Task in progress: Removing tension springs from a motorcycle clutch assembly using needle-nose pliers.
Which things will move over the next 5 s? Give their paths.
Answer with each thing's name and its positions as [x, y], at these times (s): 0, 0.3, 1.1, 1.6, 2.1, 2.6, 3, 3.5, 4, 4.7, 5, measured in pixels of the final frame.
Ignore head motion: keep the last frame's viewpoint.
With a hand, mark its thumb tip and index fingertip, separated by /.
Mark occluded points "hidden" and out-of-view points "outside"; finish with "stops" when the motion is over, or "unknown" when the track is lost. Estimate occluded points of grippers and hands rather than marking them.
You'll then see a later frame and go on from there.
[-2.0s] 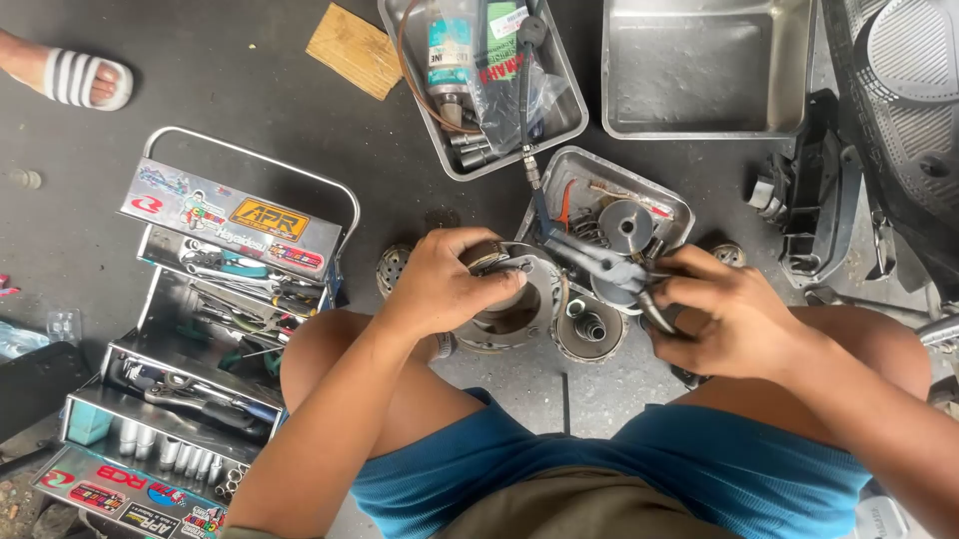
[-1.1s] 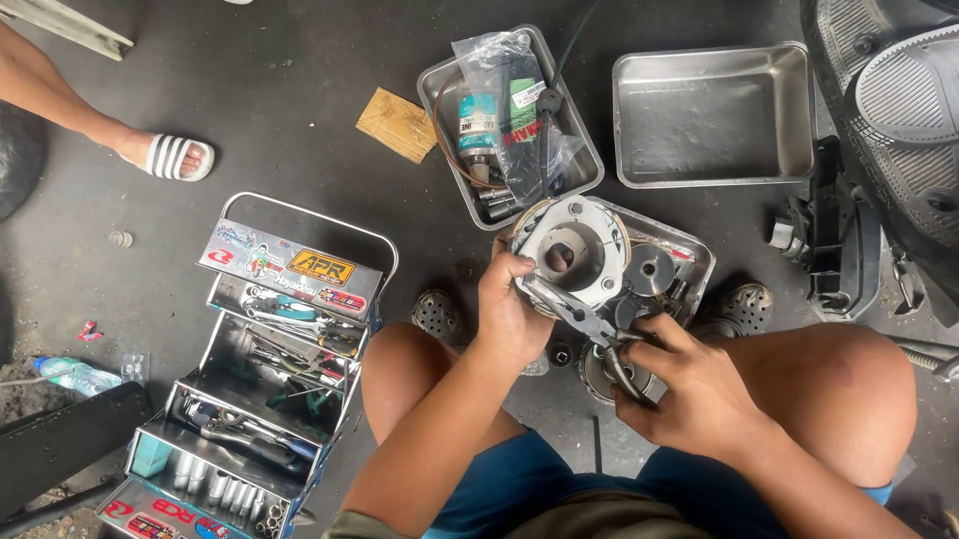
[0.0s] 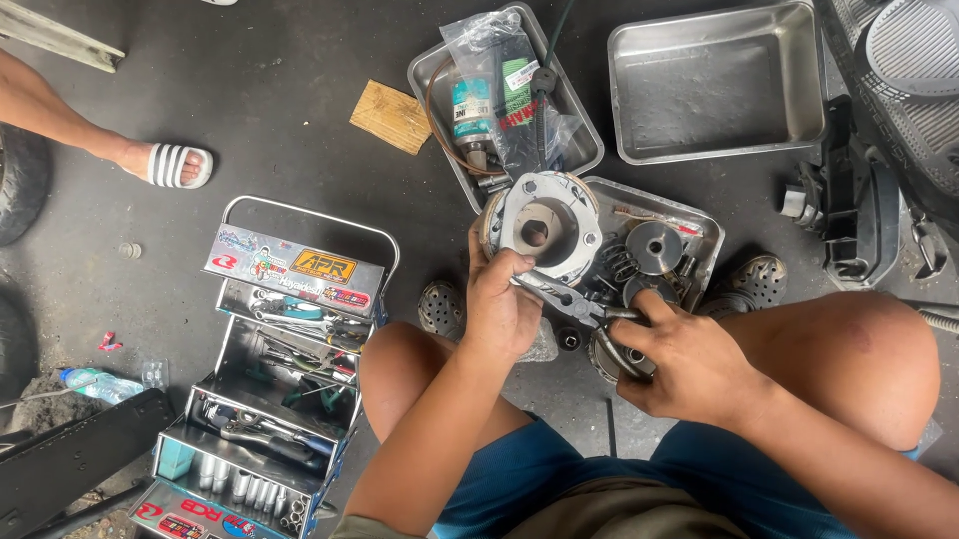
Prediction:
round metal clutch assembly: [542, 228] [536, 226] [521, 216] [526, 218] [533, 225] [530, 221] [522, 217] [511, 216] [524, 220] [534, 230] [534, 229]
needle-nose pliers: [583, 308] [578, 307] [562, 308] [562, 306] [566, 307] [561, 311] stops
left hand: [532, 261]/[500, 218] [526, 259]/[493, 217] [515, 258]/[475, 218] [511, 256]/[480, 209] [511, 263]/[490, 220] [514, 261]/[487, 217] [515, 264]/[478, 221] [504, 262]/[458, 220] [512, 263]/[478, 223] [514, 267]/[492, 224] [504, 266]/[489, 226]
right hand: [628, 379]/[609, 333] [636, 381]/[606, 337] [610, 378]/[591, 338] [618, 376]/[598, 338] [619, 368]/[599, 334] [611, 381]/[592, 341] [603, 381]/[585, 344] [595, 379]/[577, 343] [603, 378]/[585, 342] [613, 379]/[588, 341] [611, 382]/[588, 340]

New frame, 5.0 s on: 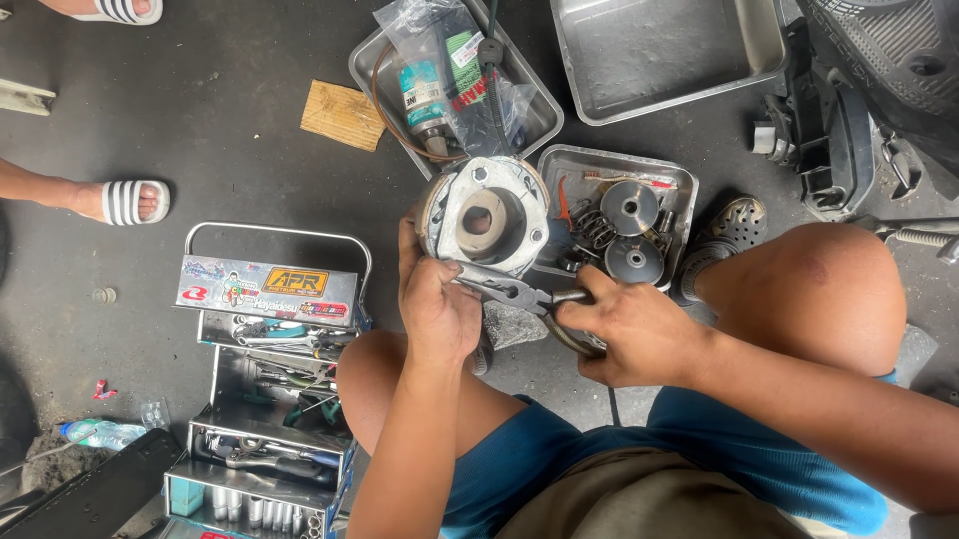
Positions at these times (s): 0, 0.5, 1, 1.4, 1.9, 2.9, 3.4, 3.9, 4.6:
needle-nose pliers: [529, 296] [531, 299] [532, 299] [533, 299] [536, 298] [540, 313] [540, 313] [547, 294] [544, 301]
left hand: [459, 261]/[436, 222] [455, 264]/[439, 235] [459, 268]/[445, 232] [458, 266]/[446, 227] [460, 274]/[451, 233] [455, 275]/[437, 227] [458, 281]/[438, 216] [450, 277]/[430, 208] [450, 278]/[432, 213]
right hand: [594, 358]/[564, 320] [595, 361]/[566, 322] [590, 356]/[568, 322] [593, 352]/[568, 320] [600, 350]/[566, 317] [607, 397]/[574, 353] [622, 399]/[580, 354] [630, 347]/[593, 306] [616, 363]/[584, 317]

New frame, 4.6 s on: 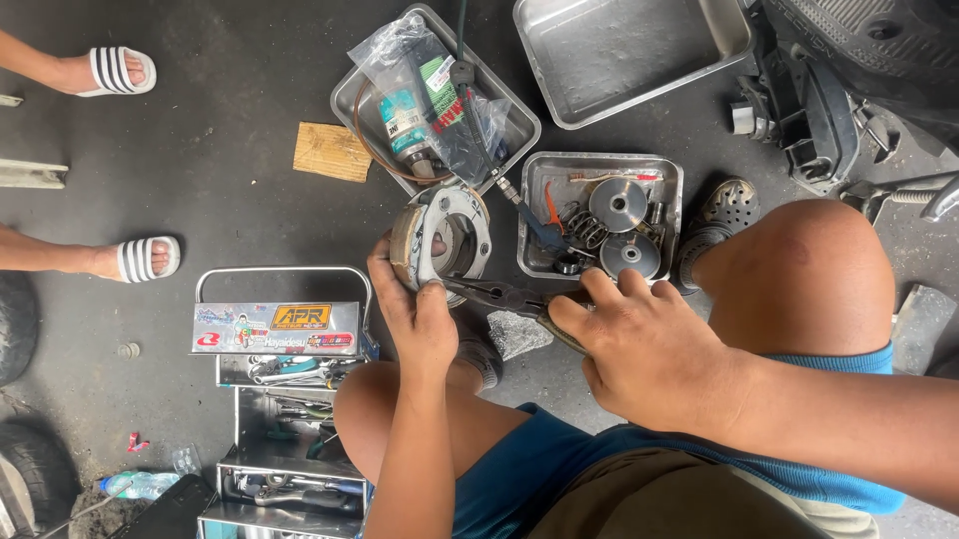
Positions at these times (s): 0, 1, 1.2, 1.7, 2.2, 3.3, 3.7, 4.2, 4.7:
round metal clutch assembly: [442, 240] [449, 247] [441, 249] [332, 285] [321, 283] [289, 292] [305, 285] [364, 242] [484, 195]
needle-nose pliers: [523, 302] [527, 293] [519, 299] [615, 275] [571, 282] [500, 262] [486, 283] [517, 135] [516, 97]
blue air blow gun with orange trigger: [542, 232] [542, 232] [542, 232] [542, 232] [542, 232] [489, 266] [473, 293] stops
left hand: [430, 292]/[406, 233] [437, 284]/[412, 245] [424, 282]/[398, 248] [289, 279]/[293, 276] [270, 294]/[300, 284] [247, 311]/[272, 296] [292, 306]/[281, 305] [369, 283]/[338, 264] [436, 236]/[441, 186]
right hand: [599, 354]/[563, 313] [609, 331]/[557, 305] [597, 326]/[551, 316] [635, 320]/[630, 302] [579, 307]/[585, 301] [499, 299]/[515, 290] [481, 286]/[497, 282] [542, 226]/[539, 208] [516, 169]/[506, 123]

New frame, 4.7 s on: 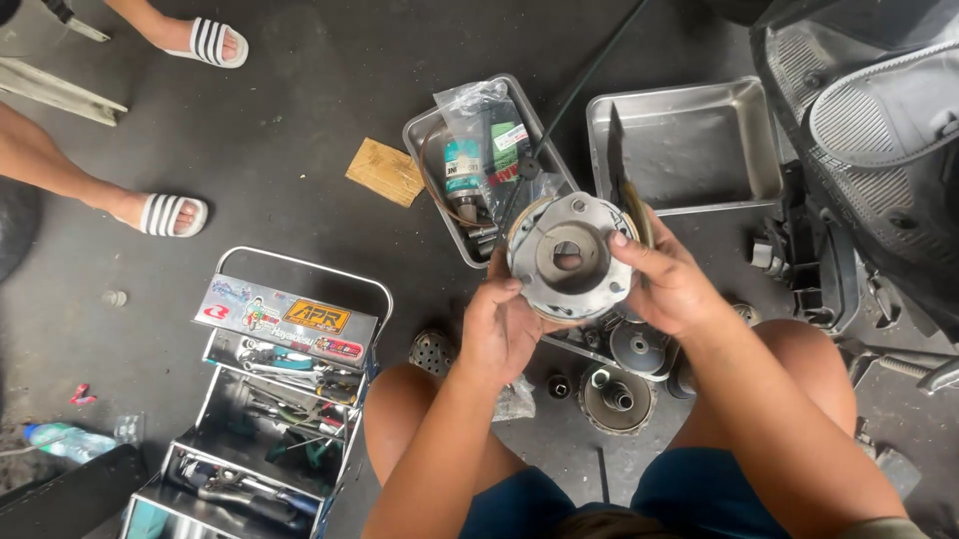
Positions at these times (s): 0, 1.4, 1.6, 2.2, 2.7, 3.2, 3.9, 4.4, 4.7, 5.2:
round metal clutch assembly: [571, 256] [501, 255] [505, 261] [495, 258] [496, 262] [502, 269] [510, 285] [511, 296] [498, 286] [506, 289]
needle-nose pliers: [625, 184] [545, 320] [542, 324] [540, 331] [536, 329] [538, 334] [538, 341] [544, 342] [537, 340] [536, 346]
left hand: [521, 278]/[531, 236] [472, 287]/[464, 262] [479, 289]/[472, 261] [469, 288]/[455, 255] [470, 288]/[460, 251] [475, 300]/[466, 254] [483, 312]/[474, 261] [484, 313]/[471, 260] [457, 308]/[452, 270] [470, 314]/[468, 267]
right hand: [609, 243]/[606, 201] [599, 372]/[591, 339] [600, 373]/[587, 342] [595, 387]/[579, 361] [591, 384]/[568, 350] [588, 384]/[566, 352] [594, 384]/[571, 360] [601, 378]/[583, 365] [599, 402]/[574, 369] [599, 402]/[569, 367]

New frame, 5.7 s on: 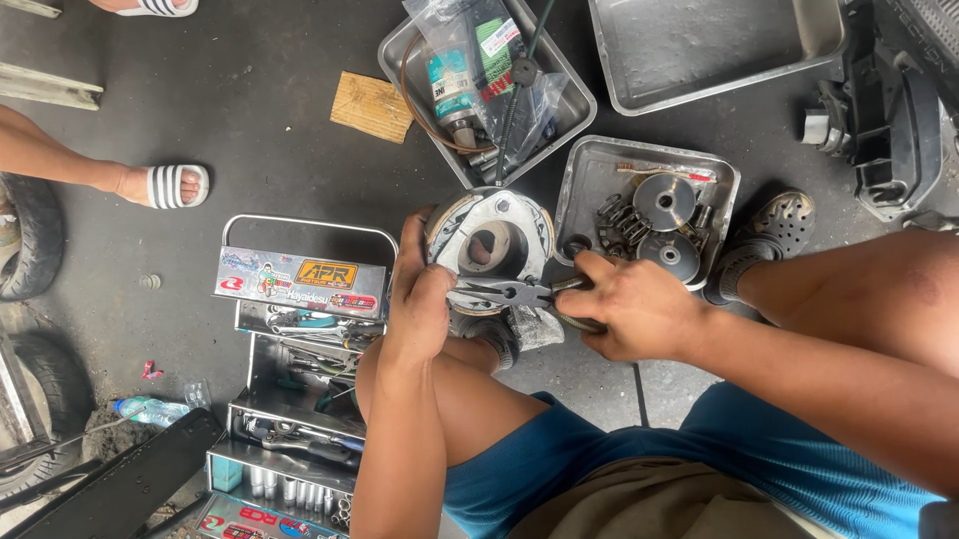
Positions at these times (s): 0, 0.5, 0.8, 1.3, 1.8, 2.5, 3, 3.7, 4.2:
round metal clutch assembly: [489, 246] [484, 245] [489, 250] [492, 256] [494, 260] [477, 229] [474, 234] [467, 235] [465, 228]
needle-nose pliers: [532, 295] [528, 300] [531, 298] [532, 295] [533, 296] [542, 296] [536, 299] [538, 280] [550, 281]
left hand: [451, 278]/[449, 212] [458, 280]/[451, 216] [457, 287]/[455, 223] [457, 289]/[460, 223] [463, 291]/[463, 222] [446, 272]/[425, 216] [446, 276]/[429, 214] [455, 269]/[440, 225] [442, 267]/[414, 231]
right hand: [596, 338]/[566, 310] [595, 346]/[562, 318] [595, 334]/[570, 313] [597, 330]/[574, 309] [602, 322]/[580, 308] [613, 369]/[595, 335] [619, 365]/[583, 334] [607, 313]/[580, 288] [614, 321]/[568, 299]

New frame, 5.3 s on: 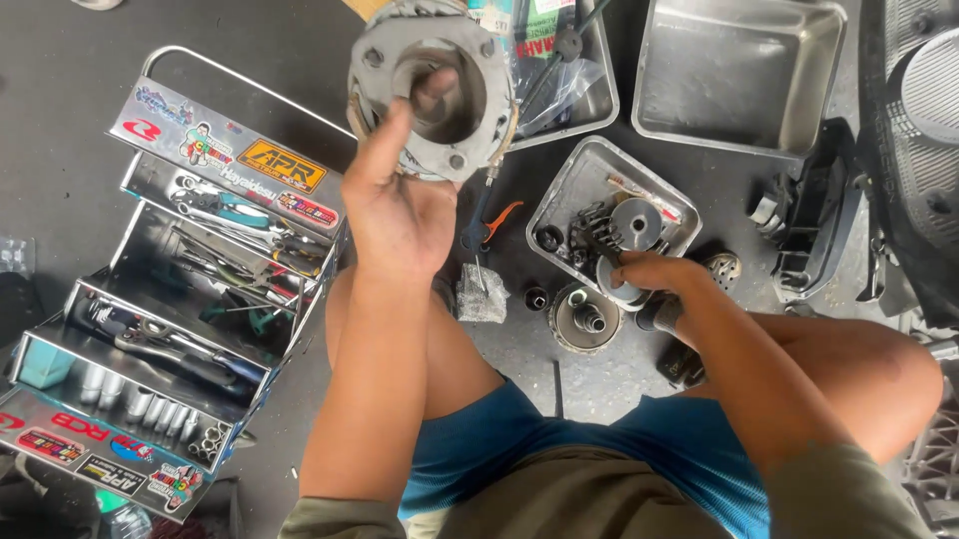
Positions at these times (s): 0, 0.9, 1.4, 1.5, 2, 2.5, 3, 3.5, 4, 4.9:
round metal clutch assembly: [432, 90] [629, 154] [564, 114] [534, 99] [508, 89] [496, 85] [497, 82] [497, 71] [488, 67] [466, 68]
needle-nose pliers: [608, 258] [720, 79] [675, 144] [635, 187] [581, 213] [563, 217] [560, 216] [562, 205] [553, 206] [544, 219]
left hand: [402, 107]/[431, 70] [605, 167]/[599, 128] [572, 160]/[555, 101] [539, 152]/[517, 96] [529, 152]/[474, 86] [517, 147]/[447, 70] [518, 144]/[452, 73] [542, 136]/[461, 62] [526, 130]/[442, 52] [510, 132]/[420, 59]
right hand: [613, 283]/[616, 267] [690, 136]/[681, 117] [684, 219]/[676, 193] [649, 254]/[648, 225] [612, 286]/[620, 248] [590, 301]/[603, 261] [578, 299]/[605, 263] [576, 279]/[593, 251] [570, 282]/[591, 258] [551, 307]/[575, 271]

